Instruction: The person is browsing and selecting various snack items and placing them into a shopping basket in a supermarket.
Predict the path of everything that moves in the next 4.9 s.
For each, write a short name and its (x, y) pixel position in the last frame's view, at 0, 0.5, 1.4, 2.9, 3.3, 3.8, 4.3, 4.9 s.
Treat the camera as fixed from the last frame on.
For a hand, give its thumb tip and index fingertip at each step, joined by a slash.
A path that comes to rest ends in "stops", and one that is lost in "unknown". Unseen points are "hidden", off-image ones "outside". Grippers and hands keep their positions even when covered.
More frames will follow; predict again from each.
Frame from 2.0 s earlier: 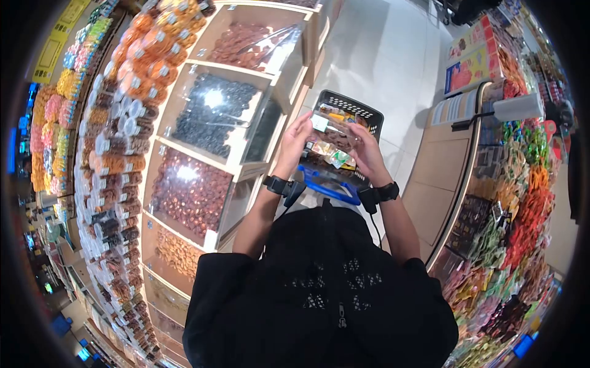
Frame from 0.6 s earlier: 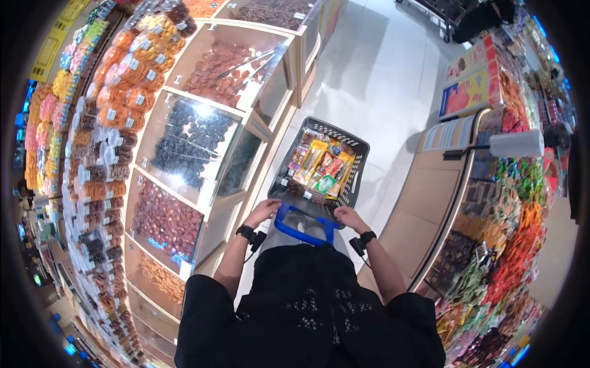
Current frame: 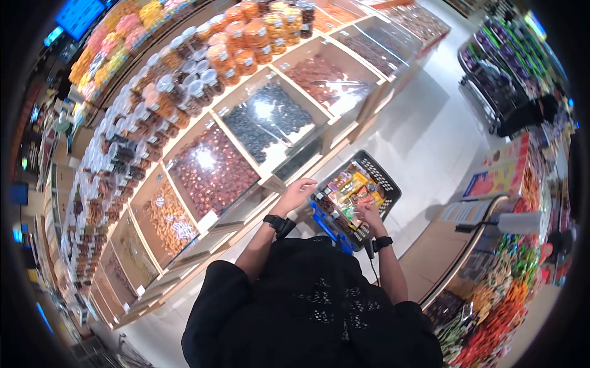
clear jar of dark red dried fruit: (153, 99) (153, 99) (145, 122) (267, 166) (286, 158) (311, 163) (336, 193) (338, 180)
left hand: (313, 185)/(315, 182) (188, 182)/(191, 179) (138, 120)/(129, 110) (219, 138)/(235, 129) (245, 129)/(260, 120) (298, 130)/(308, 127) (345, 175)/(341, 175) (347, 177)/(341, 175)
right hand: (359, 205)/(355, 205) (255, 177)/(255, 178) (247, 171)/(247, 172) (247, 160)/(248, 150) (276, 153)/(274, 142) (311, 159)/(310, 148) (345, 194)/(352, 187) (348, 176)/(351, 170)

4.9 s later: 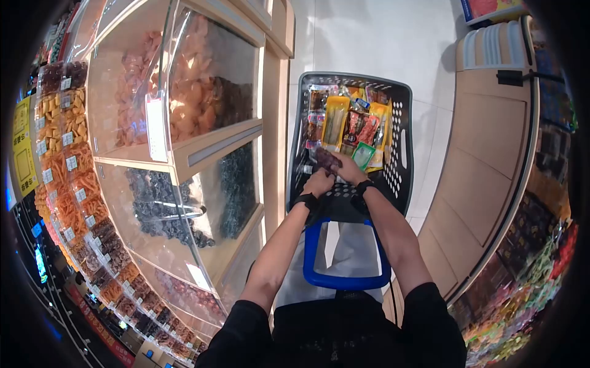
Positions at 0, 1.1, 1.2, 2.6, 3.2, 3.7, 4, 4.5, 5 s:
black shopping basket with blue handle: (350, 147) (370, 189) (378, 185) (460, 125) (478, 133) (477, 159) (475, 173) (472, 169) (484, 160)
left hand: (332, 174)/(324, 171) (326, 295)/(323, 285) (320, 284)/(318, 272) (469, 91)/(464, 81) (512, 81)/(510, 79) (539, 111)/(539, 113) (540, 128)/(539, 133) unknown
right hand: (332, 167)/(331, 152) (353, 294)/(359, 288) (350, 298)/(356, 291) (427, 126)/(417, 133) (517, 104)/(508, 108) (535, 118)/(526, 123) (541, 135)/(532, 141) (542, 134)/(536, 140) (567, 120)/(568, 132)

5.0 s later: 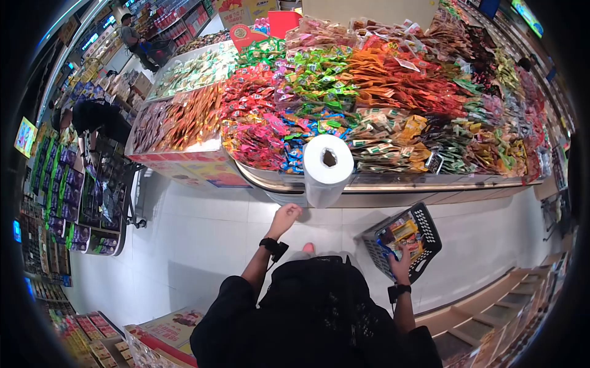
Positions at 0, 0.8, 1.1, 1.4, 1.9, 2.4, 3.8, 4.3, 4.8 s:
pink snack packet: hidden (261, 140) (257, 129) (236, 145) (225, 163) (228, 169) (234, 187) stops
left hand: (301, 209)/(302, 209) (266, 146)/(263, 140) (252, 131)/(249, 132) (224, 135)/(225, 134) (215, 154)/(219, 151) (217, 161)/(220, 157) (218, 176)/(233, 181) (215, 177)/(231, 185) (215, 174)/(227, 183)
right hand: (392, 251)/(398, 244) (331, 215)/(332, 214) (297, 211)/(299, 212) (253, 182)/(255, 182) (233, 165)/(234, 163) (237, 172)/(237, 170) (249, 188)/(249, 184) stops

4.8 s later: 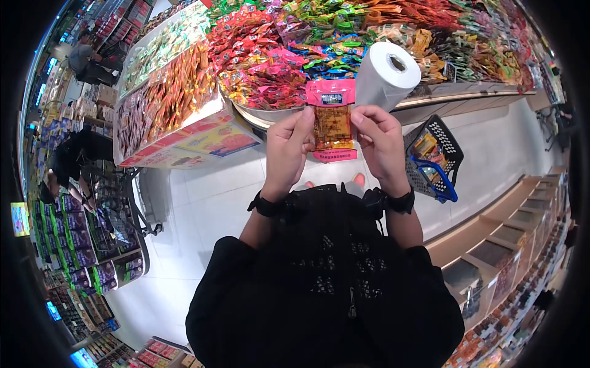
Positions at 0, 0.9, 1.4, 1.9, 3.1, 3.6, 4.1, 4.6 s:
black shopping basket with blue handle: (430, 157) (430, 157) (430, 157) (430, 157) (443, 146) (454, 142) (469, 134) (481, 130)
pink snack packet: (332, 121) (477, 127) (446, 151) hidden hidden hidden hidden hidden
left hand: (305, 107)/(324, 115) (476, 120)/(474, 119) (448, 143)/(444, 142) (451, 142)/(446, 143) (457, 162)/(455, 161) (467, 149)/(462, 143) (483, 132)/(479, 127) (496, 126)/(493, 121)
right hand: (360, 114)/(352, 109) (483, 134)/(480, 129) (445, 155)/(446, 154) (450, 155)/(448, 156) (460, 158)/(454, 170) (463, 150)/(461, 159) (481, 131)/(480, 142) (495, 124)/(494, 134)

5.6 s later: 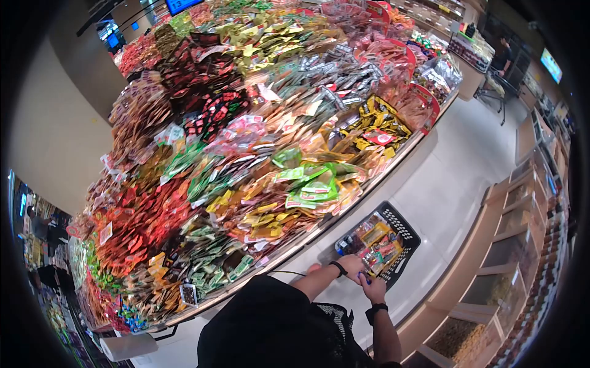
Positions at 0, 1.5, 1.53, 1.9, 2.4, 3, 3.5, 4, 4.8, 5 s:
black shopping basket with blue handle: (376, 247) (451, 164) (452, 161) (455, 148) (459, 137) (468, 112) (474, 85) stops
red and white snack packet: hidden hidden hidden hidden hidden (387, 14) (421, 46) (426, 74) (432, 63) (433, 63)
left hand: (360, 280)/(356, 269) (450, 186)/(446, 177) (452, 184)/(447, 174) (464, 135)/(460, 135) (412, 31)/(408, 30) (392, 12)/(388, 11) (417, 33)/(413, 32) (417, 67)/(414, 68) (429, 61)/(422, 60) (429, 62)/(422, 61)
right hand: (362, 274)/(367, 281) (451, 177)/(452, 186) (453, 175)/(453, 184) (463, 160)/(463, 168) (470, 147)/(472, 153) (476, 102)/(476, 109) (442, 51)/(438, 53) (435, 100)/(429, 94) (434, 57)/(430, 59) (434, 58)/(431, 60)

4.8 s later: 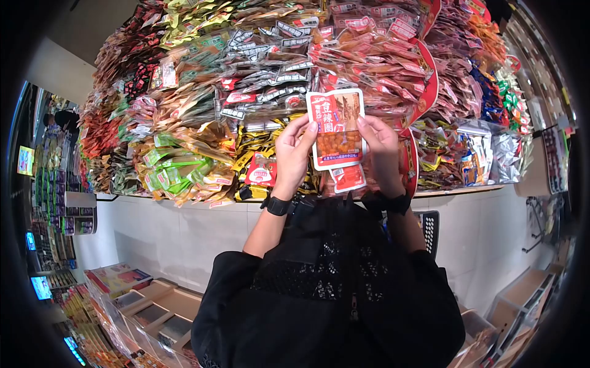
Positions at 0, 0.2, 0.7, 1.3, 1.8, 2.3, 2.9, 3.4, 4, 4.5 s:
red and white snack packet: (336, 129) (335, 130) (337, 135) (330, 133) (321, 146) (363, 173) (439, 252) (417, 216) (446, 250) hidden
left hand: (313, 122)/(314, 110) (310, 124)/(312, 112) (312, 129)/(312, 118) (312, 128)/(321, 119) (296, 139)/(312, 129) (349, 171)/(352, 151) (433, 245)/(433, 242) (410, 223)/(406, 213) (431, 272)/(431, 268) (345, 258)/(347, 255)
right hand: (361, 118)/(353, 118) (361, 121)/(351, 120) (363, 125)/(352, 124) (343, 145)/(344, 128) (351, 136)/(350, 124) (373, 185)/(382, 174) (440, 251)/(438, 247) (412, 227)/(412, 227) (427, 265)/(426, 271) (380, 219)/(381, 211)

